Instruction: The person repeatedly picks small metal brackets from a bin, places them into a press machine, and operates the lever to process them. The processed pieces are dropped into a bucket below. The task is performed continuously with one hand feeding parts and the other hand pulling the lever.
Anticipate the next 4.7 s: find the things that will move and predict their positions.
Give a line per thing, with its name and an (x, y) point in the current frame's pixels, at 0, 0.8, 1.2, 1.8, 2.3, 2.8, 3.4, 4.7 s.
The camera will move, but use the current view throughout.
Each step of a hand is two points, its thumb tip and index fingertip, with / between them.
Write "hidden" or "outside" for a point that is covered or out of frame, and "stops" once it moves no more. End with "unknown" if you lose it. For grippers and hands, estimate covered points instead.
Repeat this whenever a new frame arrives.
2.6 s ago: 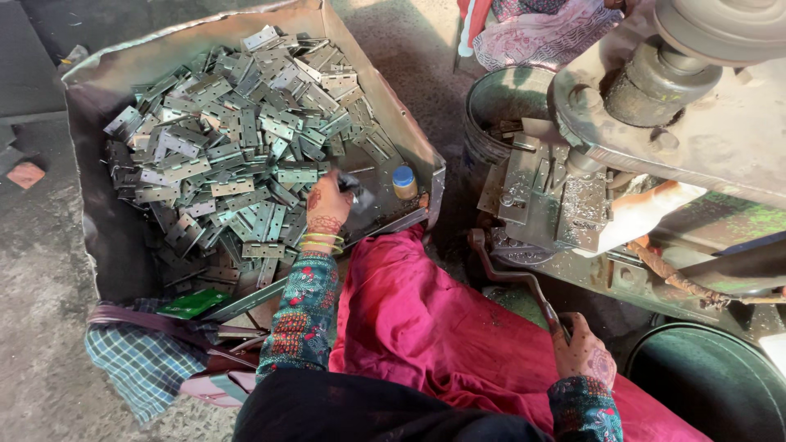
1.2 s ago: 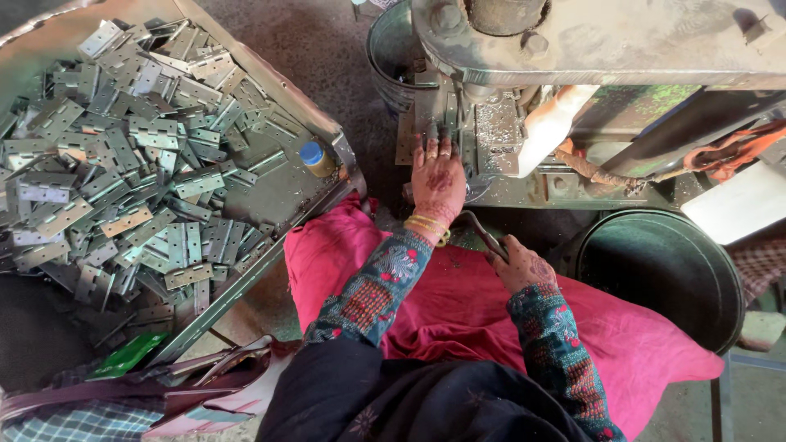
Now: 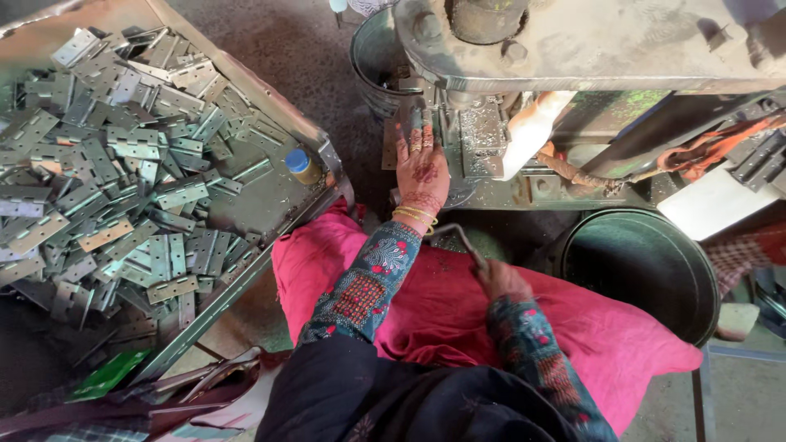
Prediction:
small metal hinge: (419, 117) (421, 104) (411, 98) hidden hidden hidden hidden hidden
small metal hinge: hidden hidden hidden (463, 186) (435, 148) (428, 155) (419, 133) (416, 121)
left hand: (439, 154)/(434, 146) (435, 142)/(431, 136) (440, 132)/(434, 117) (449, 200)/(456, 187) (451, 166)/(449, 161) (457, 206)/(446, 184) (437, 162)/(431, 147) (438, 155)/(432, 150)
right hand: (474, 267)/(490, 272) (476, 267)/(492, 267) (470, 267)/(484, 271) (490, 242)/(499, 238) (486, 245)/(498, 241) (487, 252)/(500, 237) (471, 252)/(488, 241) (468, 263)/(480, 261)

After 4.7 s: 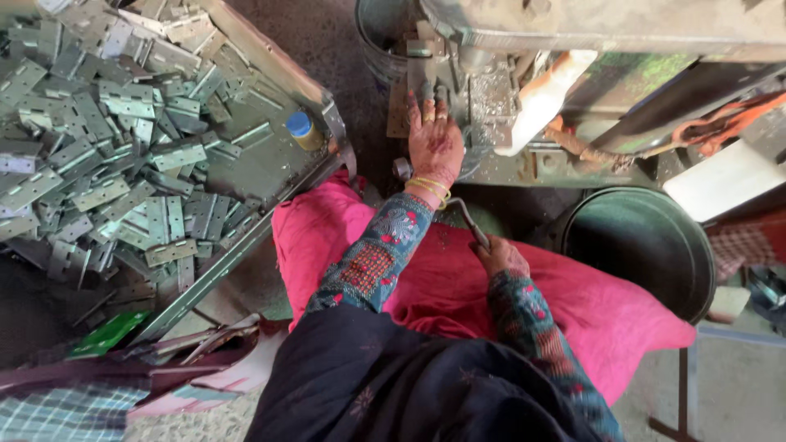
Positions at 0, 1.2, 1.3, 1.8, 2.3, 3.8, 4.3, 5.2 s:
small metal hinge: (432, 93) (428, 75) (431, 70) (427, 74) hidden hidden hidden hidden
small metal hinge: hidden hidden hidden hidden (280, 166) (254, 168) (384, 178) (430, 98)
left hand: (452, 131)/(445, 126) (449, 100)/(436, 77) (453, 104)/(443, 88) (445, 103)/(441, 86) (281, 164)/(267, 164) (264, 177)/(253, 161) (374, 177)/(378, 163) (447, 127)/(443, 118)
right hand: (473, 245)/(485, 244) (472, 247)/(484, 244) (471, 246)/(484, 244) (471, 250)/(482, 248) (501, 223)/(514, 221) (488, 241)/(502, 227) (488, 234)/(498, 226) (468, 242)/(484, 248)

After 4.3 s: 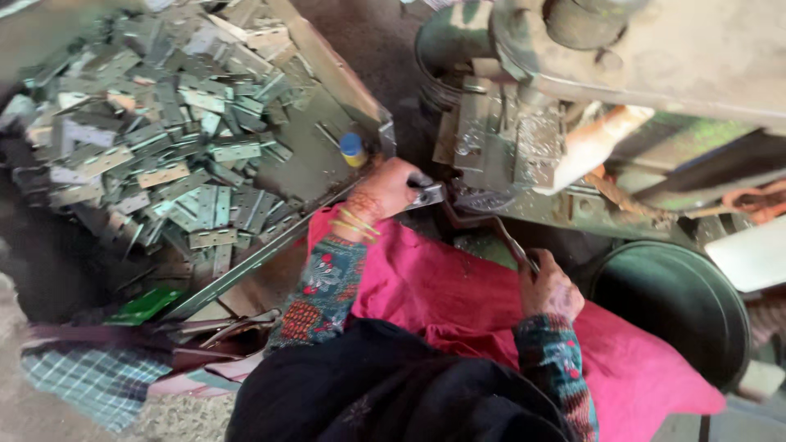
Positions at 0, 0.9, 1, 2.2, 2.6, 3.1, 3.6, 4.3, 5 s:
bent metal lever handle: (494, 222) (490, 229) (492, 233) (487, 233) (489, 234) (507, 232) (506, 236) (498, 226) (491, 225)
small metal hinge: (426, 195) (480, 125) (482, 127) (475, 108) (481, 101) hidden hidden hidden hidden
small metal hinge: hidden hidden hidden hidden hidden (494, 179) (485, 154) (476, 131) (474, 111)
left hand: (417, 193)/(423, 181) (493, 154)/(489, 145) (492, 158)/(488, 146) (489, 141)/(482, 131) (498, 134)/(493, 130) (488, 204)/(493, 195) (494, 188)/(493, 169) (488, 163)/(485, 150) (488, 144)/(483, 129)
right hand: (523, 262)/(533, 255) (498, 268)/(513, 275) (493, 274)/(505, 283) (500, 278)/(515, 284) (494, 274)/(504, 274) (539, 238)/(547, 234) (530, 244)/(537, 243) (512, 251)/(527, 243) (503, 269)/(520, 272)

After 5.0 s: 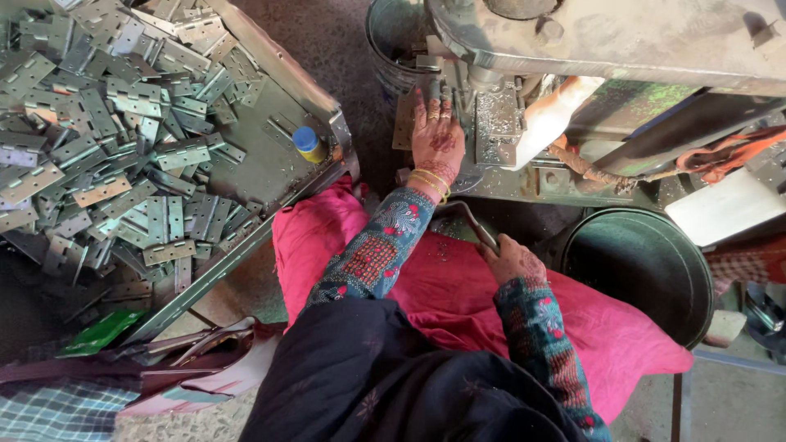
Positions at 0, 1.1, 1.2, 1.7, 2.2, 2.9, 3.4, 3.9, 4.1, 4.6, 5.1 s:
bent metal lever handle: (464, 209) (455, 218) (452, 214) (457, 197) (394, 207) (470, 214) (463, 210) stops
small metal hinge: hidden hidden hidden hidden (202, 252) (451, 148) (439, 112) (437, 93) (431, 92) (435, 84) (431, 81)
left hand: (454, 127)/(448, 112) (414, 189)/(414, 159) (355, 183)/(355, 170) (305, 131)/(302, 117) (205, 262)/(191, 249) (453, 176)/(452, 162) (453, 137)/(449, 128) (451, 131)/(446, 127) (449, 127)/(446, 117) (450, 115)/(446, 105) (449, 116)/(443, 108)
right hand: (480, 252)/(497, 254) (486, 263)/(497, 249) (492, 247)/(500, 236) (495, 225)/(505, 223) (425, 232)/(432, 222) (490, 240)/(503, 237) (477, 250)/(493, 251) (479, 251)/(494, 256) (468, 257)/(482, 261) (465, 252)/(477, 251) (466, 256)/(478, 258)

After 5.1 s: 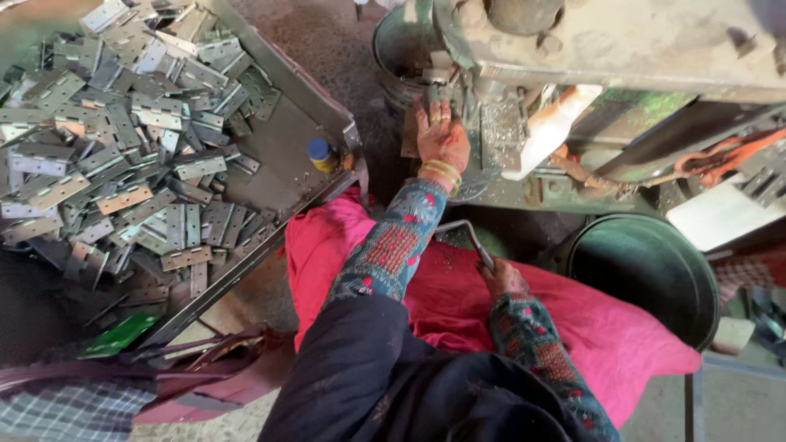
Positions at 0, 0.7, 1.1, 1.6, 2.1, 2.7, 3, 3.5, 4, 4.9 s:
small metal hinge: hidden (460, 142) (448, 158) (447, 137) (436, 132) (436, 111) (436, 111) (428, 96) (438, 111) (431, 99)
left hand: (456, 129)/(449, 122) (466, 174)/(465, 154) (458, 185)/(459, 168) (460, 171)/(456, 155) (452, 162)/(447, 142) (451, 149)/(445, 138) (452, 144)/(448, 133) (449, 130)/(439, 109) (459, 145)/(456, 129) (449, 135)/(445, 114)
right hand: (475, 265)/(486, 267) (497, 228)/(511, 223) (502, 231)/(514, 229) (493, 239)/(505, 237) (479, 254)/(497, 242) (482, 262)/(500, 266) (473, 265)/(483, 259) (472, 266)/(489, 269) (478, 272)/(491, 274) (471, 275)/(481, 271)

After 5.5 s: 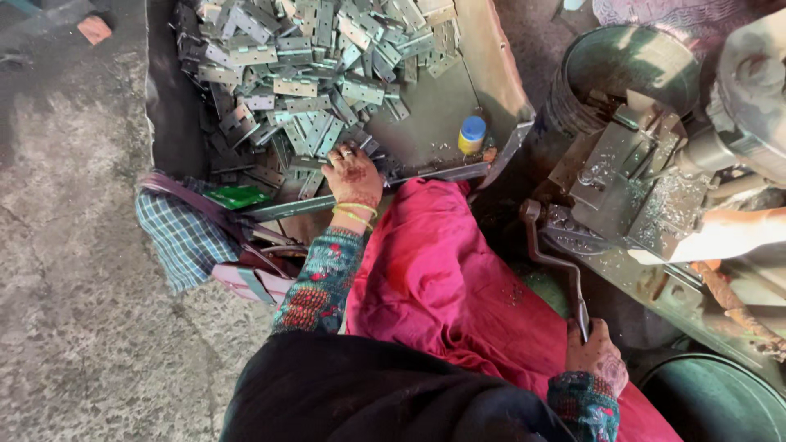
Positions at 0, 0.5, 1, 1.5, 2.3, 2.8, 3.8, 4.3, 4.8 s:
small metal hinge: (366, 150) (400, 122) (451, 140) (451, 140) (451, 140) (451, 140) (451, 140) hidden hidden
small metal hinge: hidden hidden hidden hidden hidden hidden (416, 158) (537, 88) (531, 109)
left hand: (374, 166)/(355, 141) (430, 159)/(416, 132) (404, 180)/(399, 168) (414, 156)/(394, 120) (415, 144)/(398, 108) (414, 151)/(390, 116) (396, 161)/(402, 146) (527, 126)/(558, 87) (520, 132)/(540, 112)

